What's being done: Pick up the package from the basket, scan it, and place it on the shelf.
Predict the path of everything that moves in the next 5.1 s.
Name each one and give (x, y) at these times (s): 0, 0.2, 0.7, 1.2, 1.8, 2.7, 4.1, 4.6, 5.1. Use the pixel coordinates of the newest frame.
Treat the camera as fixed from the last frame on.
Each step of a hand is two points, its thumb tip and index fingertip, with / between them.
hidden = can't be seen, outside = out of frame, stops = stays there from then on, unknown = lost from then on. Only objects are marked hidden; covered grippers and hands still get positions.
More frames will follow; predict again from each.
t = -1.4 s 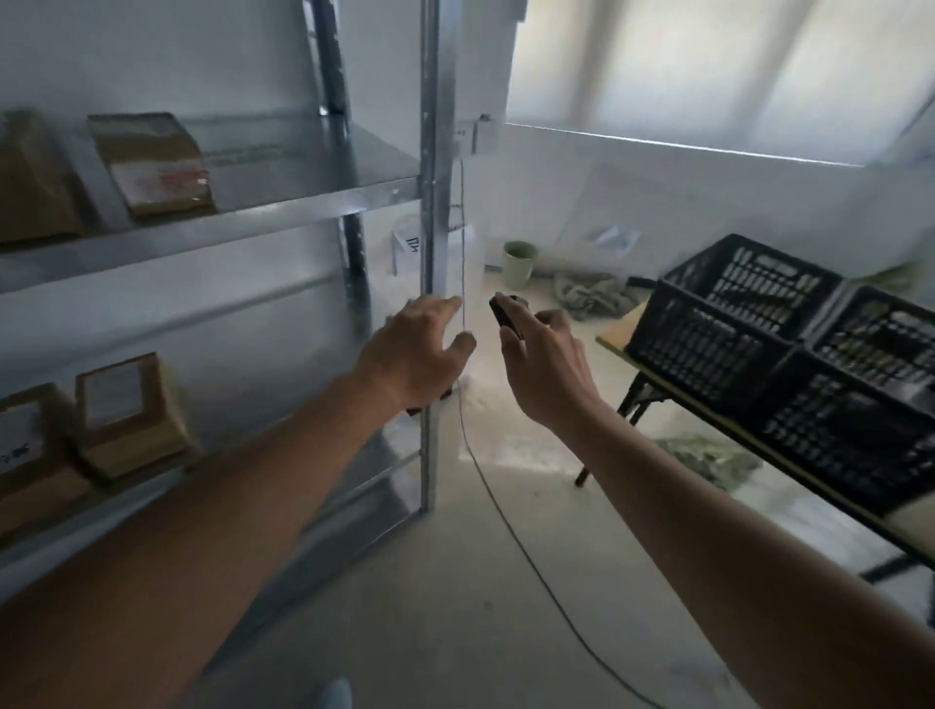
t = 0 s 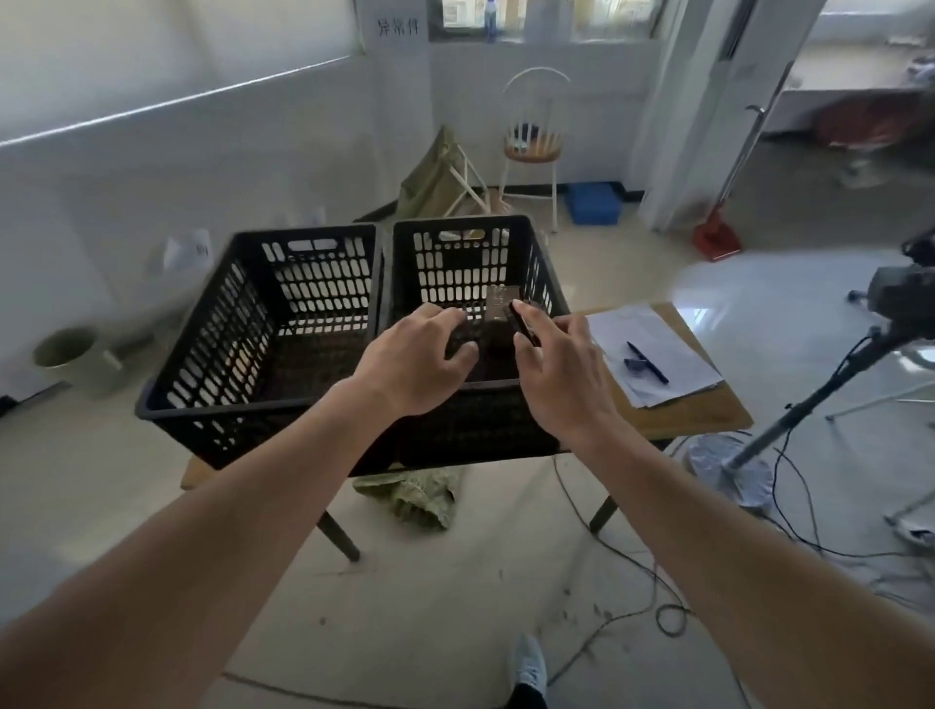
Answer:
small cardboard package with white label: (500, 314) (500, 314) (500, 314) (500, 314) (506, 305) (500, 254) (459, 174) (370, 221) outside
small black handheld scanner: (522, 322) (544, 285) (545, 230) (542, 209) (554, 228) (537, 213) (518, 181) (415, 153) outside
left hand: (478, 340)/(467, 309) (514, 299)/(500, 276) (515, 262)/(504, 247) (516, 263)/(508, 250) (526, 320)/(515, 288) (511, 268)/(489, 217) (469, 209)/(435, 120) (405, 280)/(306, 167) outside
right hand: (518, 335)/(521, 299) (545, 293)/(544, 266) (544, 239)/(543, 218) (540, 218)/(539, 199) (555, 235)/(553, 221) (542, 216)/(538, 200) (519, 182)/(502, 163) (429, 170)/(406, 136) outside

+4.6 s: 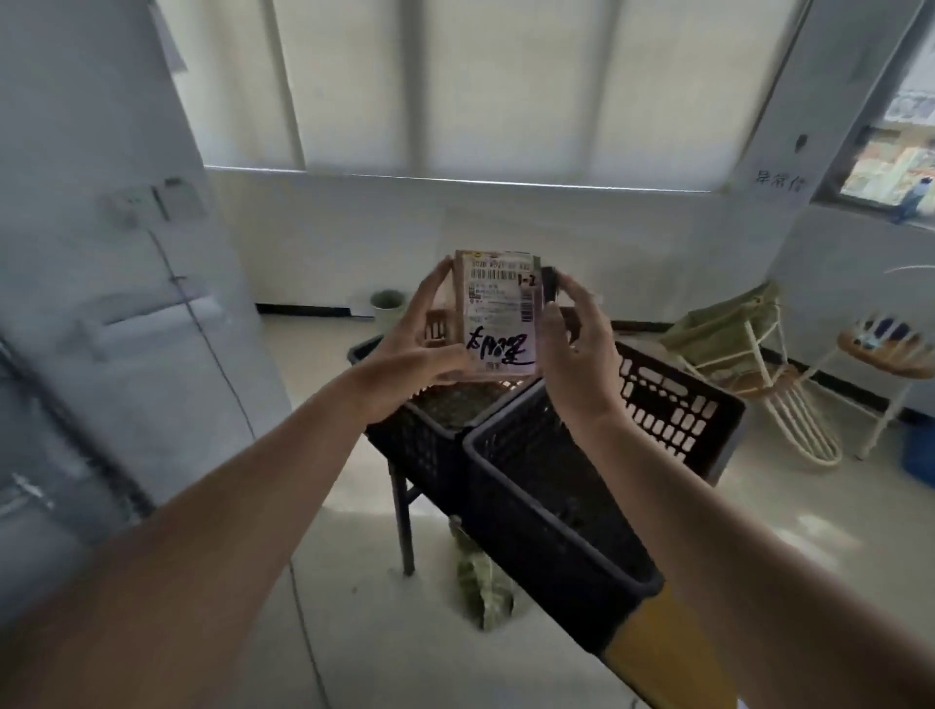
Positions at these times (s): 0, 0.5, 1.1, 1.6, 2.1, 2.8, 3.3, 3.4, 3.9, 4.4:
small cardboard package with white label: (497, 316) (51, 385) outside outside outside outside outside outside outside outside
small black handheld scanner: (549, 287) (78, 339) outside outside outside outside outside outside outside outside
left hand: (472, 368)/(458, 261) outside outside outside outside outside outside outside outside outside
right hand: (547, 303)/(556, 272) (52, 361)/(91, 310) outside outside outside outside outside outside outside outside

